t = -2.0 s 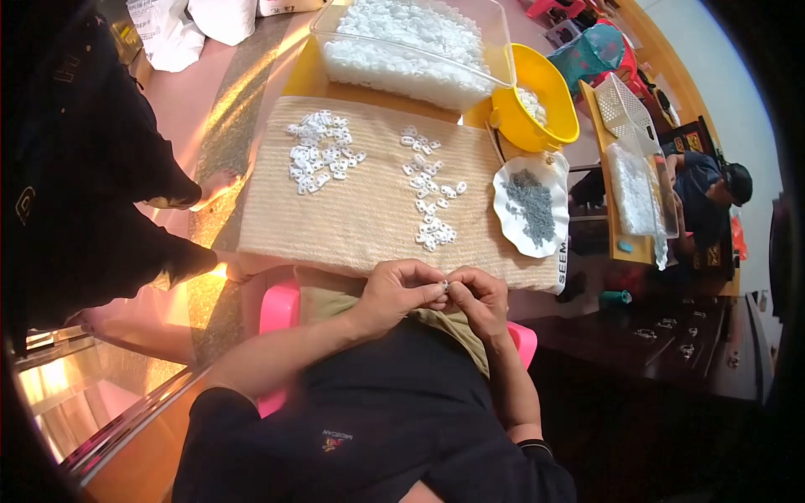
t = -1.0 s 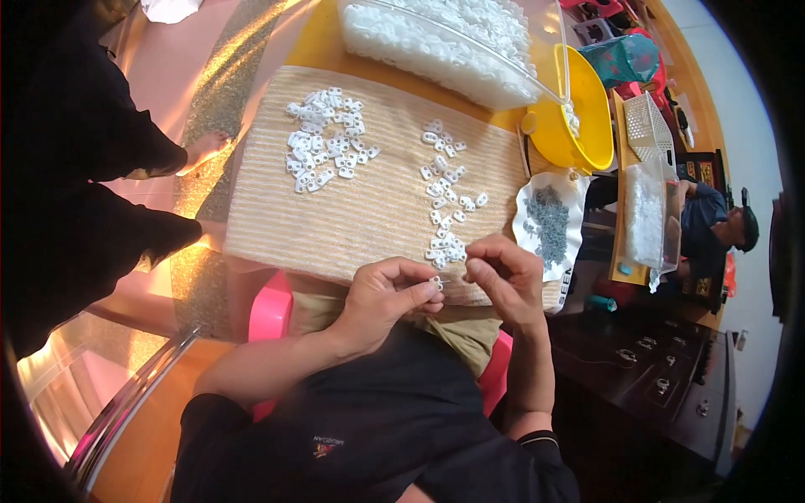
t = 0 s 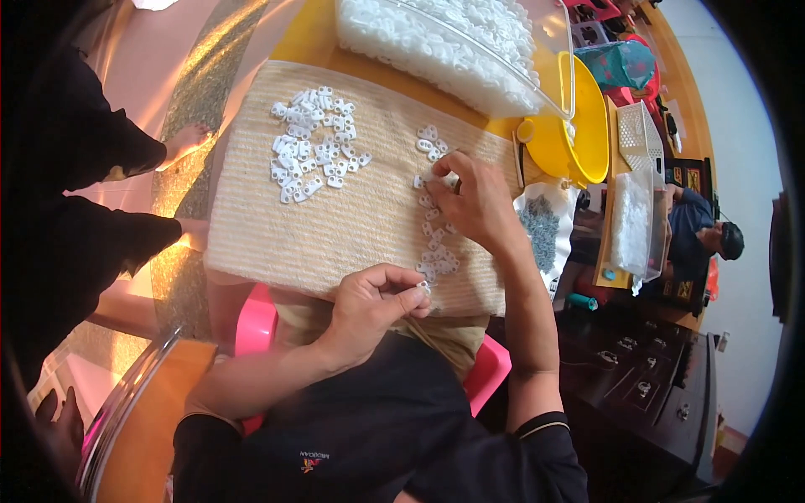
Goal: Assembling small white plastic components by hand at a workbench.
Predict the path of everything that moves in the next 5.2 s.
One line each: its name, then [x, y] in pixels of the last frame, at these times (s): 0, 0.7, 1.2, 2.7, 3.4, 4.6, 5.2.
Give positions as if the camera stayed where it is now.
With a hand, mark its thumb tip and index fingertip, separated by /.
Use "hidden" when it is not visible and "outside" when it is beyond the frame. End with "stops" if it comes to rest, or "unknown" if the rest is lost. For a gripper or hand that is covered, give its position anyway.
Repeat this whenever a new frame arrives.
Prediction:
white oval plastic cover with holes: [429, 180] [446, 236] [442, 273] [439, 280] [439, 280] [434, 288] [434, 288]
right hand: [439, 181]/[444, 172] [449, 247]/[444, 224] [445, 286]/[442, 260] [440, 293]/[436, 268] [440, 291]/[438, 268] [437, 298]/[431, 275] [437, 300]/[432, 276]

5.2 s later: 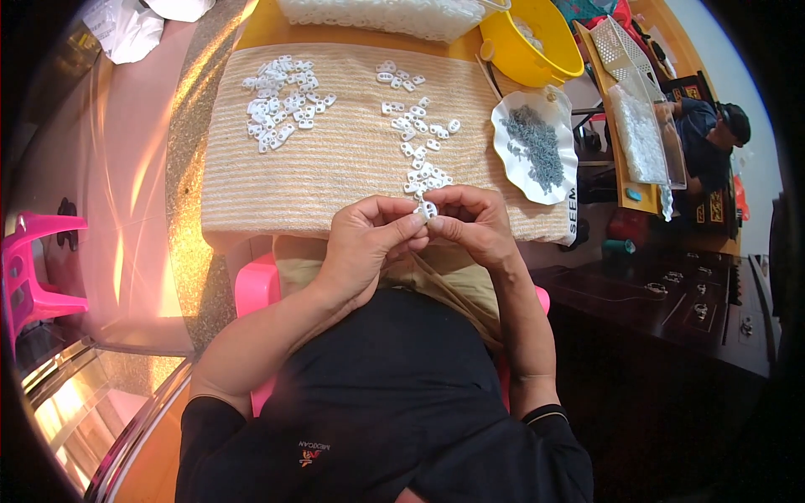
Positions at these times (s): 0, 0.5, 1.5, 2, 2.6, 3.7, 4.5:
small white plastic base piece: [421, 213] [427, 217] [431, 224] [430, 219] [434, 228] [432, 216] [561, 101]
white oval plastic cover with holes: [429, 210] [433, 214] [435, 223] [432, 217] [436, 227] [433, 216] [561, 101]
left hand: [416, 217]/[416, 208] [419, 220]/[419, 213] [426, 226]/[417, 224] [426, 218]/[420, 217] [427, 223]/[421, 225] [420, 207]/[426, 213] [417, 205]/[421, 209]
right hand: [435, 222]/[424, 198] [440, 227]/[429, 202] [439, 239]/[428, 213] [434, 236]/[427, 212] [437, 240]/[426, 217] [444, 212]/[432, 207] [562, 108]/[562, 99]

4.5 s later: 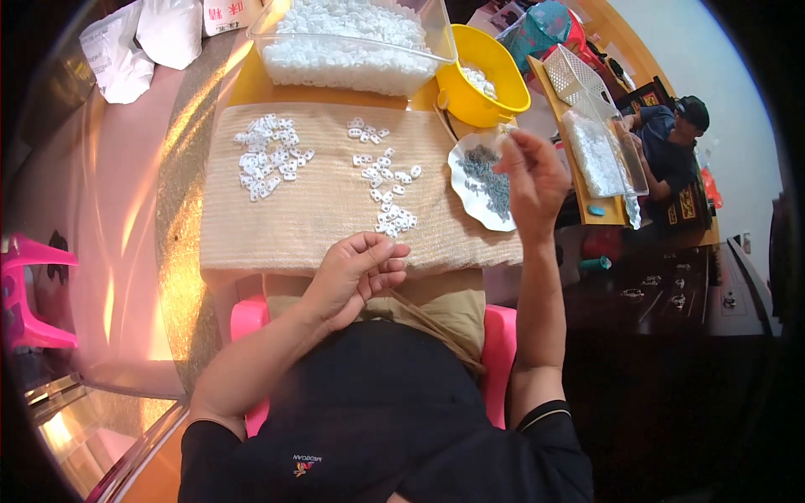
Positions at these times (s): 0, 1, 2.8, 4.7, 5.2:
small white plastic base piece: hidden hidden [356, 133] [386, 238] [391, 246]
right hand: [504, 143]/[504, 135] [383, 155]/[382, 149] [368, 137]/[367, 130] [394, 242]/[389, 237] [400, 250]/[390, 240]

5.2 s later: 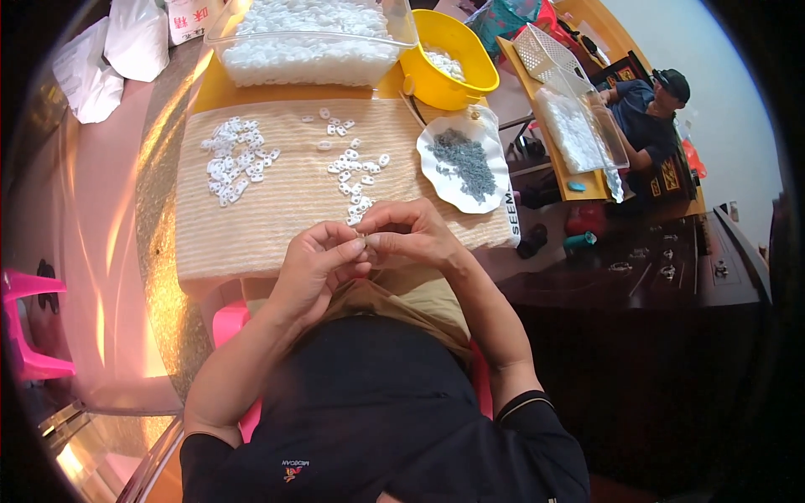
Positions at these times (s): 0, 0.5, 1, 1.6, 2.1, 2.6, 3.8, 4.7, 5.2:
tiny gray insert: hidden hidden hidden hidden [455, 170] [416, 203] [379, 230] [371, 241] [373, 239]
left hand: [358, 240]/[358, 236] [365, 248]/[367, 236] [365, 248]/[365, 237] [362, 246]/[362, 236] [357, 239]/[360, 230] [356, 240]/[360, 229] [362, 242]/[367, 236] [366, 250]/[370, 246] [365, 243]/[373, 243]
right hand: [372, 241]/[361, 232] [460, 178]/[459, 165] [458, 172]/[454, 161] [456, 176]/[454, 168] [460, 178]/[460, 171] [420, 208]/[416, 206] [387, 234]/[382, 230] [379, 242]/[377, 243] [380, 240]/[377, 238]

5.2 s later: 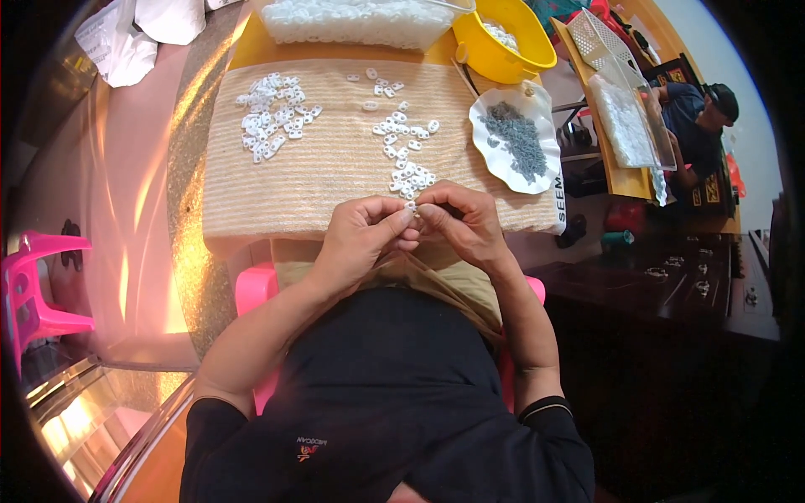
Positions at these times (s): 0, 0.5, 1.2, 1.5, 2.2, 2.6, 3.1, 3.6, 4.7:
small white plastic base piece: [411, 206] [411, 205] [409, 207] [409, 208] [408, 205] [405, 201] [406, 201] [404, 200] [394, 191]
white oval plastic cover with holes: [433, 126] [433, 126] [433, 126] [433, 126] [433, 126] [433, 126] [431, 129] [425, 131] [414, 186]
left hand: [408, 211]/[416, 212] [408, 210]/[413, 209] [406, 210]/[408, 201] [404, 214]/[407, 204] [406, 212]/[407, 203] [402, 209]/[403, 198] [405, 208]/[404, 198] [403, 207]/[401, 197] [390, 197]/[391, 187]
right hand: [424, 210]/[420, 208] [426, 209]/[421, 209] [422, 209]/[418, 211] [418, 213]/[414, 215] [421, 210]/[413, 210] [448, 135]/[450, 127] [436, 133]/[438, 124] [433, 135]/[430, 125] [424, 197]/[412, 177]

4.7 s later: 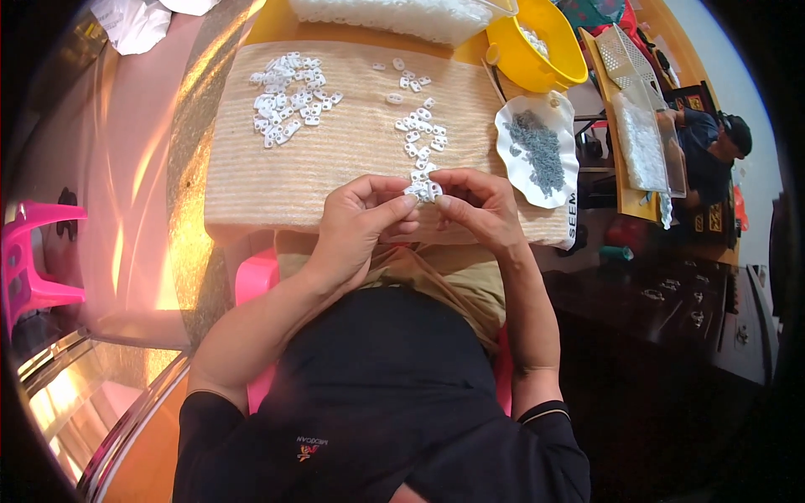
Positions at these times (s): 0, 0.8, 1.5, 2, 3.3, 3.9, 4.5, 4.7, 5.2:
small white plastic base piece: [413, 192] [413, 196] [415, 197] [417, 198] [427, 205] [424, 207] [486, 172] [515, 152] [558, 111]
white oval plastic cover with holes: [434, 190] [430, 191] [426, 196] [426, 198] [435, 206] [429, 208] [490, 173] [518, 152] [562, 111]
left hand: [408, 199]/[409, 187] [410, 201]/[411, 191] [412, 201]/[417, 194] [412, 200]/[418, 194] [418, 206]/[415, 205] [419, 208]/[413, 207] [426, 212]/[422, 213] [425, 212]/[422, 213] [419, 209]/[414, 209]
right hand: [441, 202]/[431, 178] [437, 201]/[426, 178] [434, 208]/[421, 185] [434, 210]/[422, 185] [443, 217]/[428, 192] [432, 221]/[421, 198] [488, 179]/[484, 165] [516, 157]/[513, 146] [560, 117]/[560, 104]

